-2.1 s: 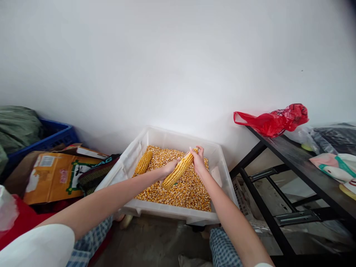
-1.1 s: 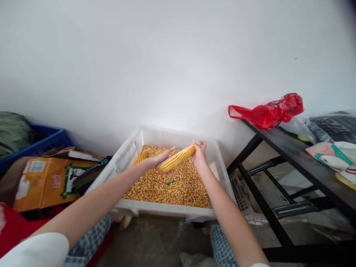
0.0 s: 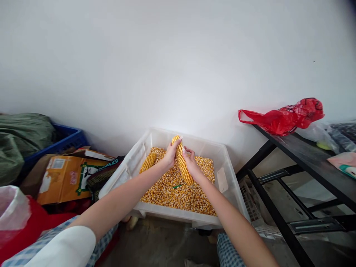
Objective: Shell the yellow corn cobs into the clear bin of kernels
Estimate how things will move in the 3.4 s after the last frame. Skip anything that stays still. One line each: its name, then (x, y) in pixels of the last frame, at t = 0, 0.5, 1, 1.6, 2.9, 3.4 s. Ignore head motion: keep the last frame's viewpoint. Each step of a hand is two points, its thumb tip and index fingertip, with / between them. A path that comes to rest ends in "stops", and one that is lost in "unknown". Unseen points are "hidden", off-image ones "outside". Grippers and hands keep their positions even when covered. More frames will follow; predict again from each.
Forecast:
partly shelled yellow corn cob: (183, 162) (179, 167) (179, 169) (184, 165) (189, 158) (192, 163)
left hand: (182, 140)/(181, 141) (181, 144)/(180, 147) (179, 143)/(182, 149) (183, 143)/(190, 149) (194, 167)/(197, 159) (197, 173)/(199, 165)
right hand: (184, 152)/(185, 151) (183, 155)/(178, 153) (184, 154)/(181, 157) (189, 150)/(183, 154) (204, 147)/(195, 153) (204, 149)/(200, 151)

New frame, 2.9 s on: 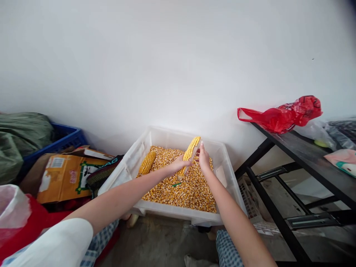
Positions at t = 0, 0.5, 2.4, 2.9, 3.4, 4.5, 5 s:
left hand: (193, 165)/(196, 158) (195, 171)/(197, 163) (193, 165)/(194, 165) (190, 169)/(192, 158) (196, 170)/(196, 162) (191, 169)/(193, 160) (191, 171)/(192, 164)
right hand: (203, 145)/(194, 151) (203, 147)/(199, 150) (205, 148)/(206, 143) (212, 144)/(206, 147) (213, 144)/(206, 143) (206, 142)/(203, 141) (202, 143)/(202, 139)

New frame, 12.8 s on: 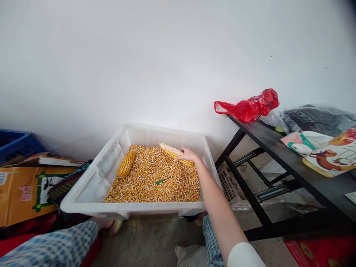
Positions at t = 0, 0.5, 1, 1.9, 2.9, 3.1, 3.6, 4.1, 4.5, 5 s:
partly shelled yellow corn cob: (177, 154) (165, 142) (158, 154) (172, 143) (169, 148) (171, 147) (173, 153) (173, 151) (173, 156) (172, 156)
right hand: (177, 160)/(180, 153) (169, 137)/(159, 141) (161, 146)/(154, 148) (178, 137)/(172, 140) (177, 139)/(173, 139) (182, 136)/(174, 138) (179, 139)/(180, 137) (184, 136)/(179, 139) (184, 139)/(180, 143) (185, 137)/(180, 144)

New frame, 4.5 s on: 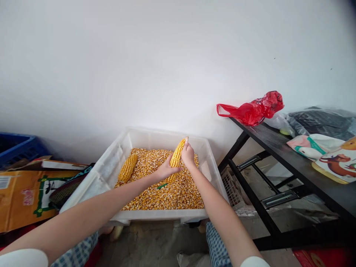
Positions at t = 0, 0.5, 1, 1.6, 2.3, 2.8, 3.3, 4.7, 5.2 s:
left hand: (182, 168)/(180, 155) (180, 168)/(176, 154) (176, 167)/(174, 153) (172, 166)/(176, 154) (173, 169)/(171, 157) (176, 173)/(175, 160) (181, 172)/(182, 160) (175, 170)/(174, 159) (177, 173)/(173, 163)
right hand: (186, 143)/(182, 146) (187, 140)/(182, 147) (197, 140)/(187, 144) (210, 144)/(203, 148) (202, 142)/(194, 144) (202, 142)/(197, 147) (203, 138)/(197, 141) (198, 146)/(189, 146) (197, 144)/(187, 145)

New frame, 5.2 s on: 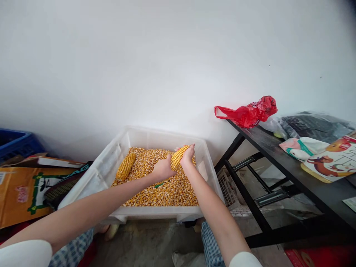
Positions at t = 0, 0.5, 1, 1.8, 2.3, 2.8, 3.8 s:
left hand: (174, 172)/(171, 162) (180, 170)/(177, 160) (174, 169)/(170, 164) (182, 169)/(181, 167) (177, 168)/(174, 163) (177, 171)/(178, 169) (177, 172)/(180, 166)

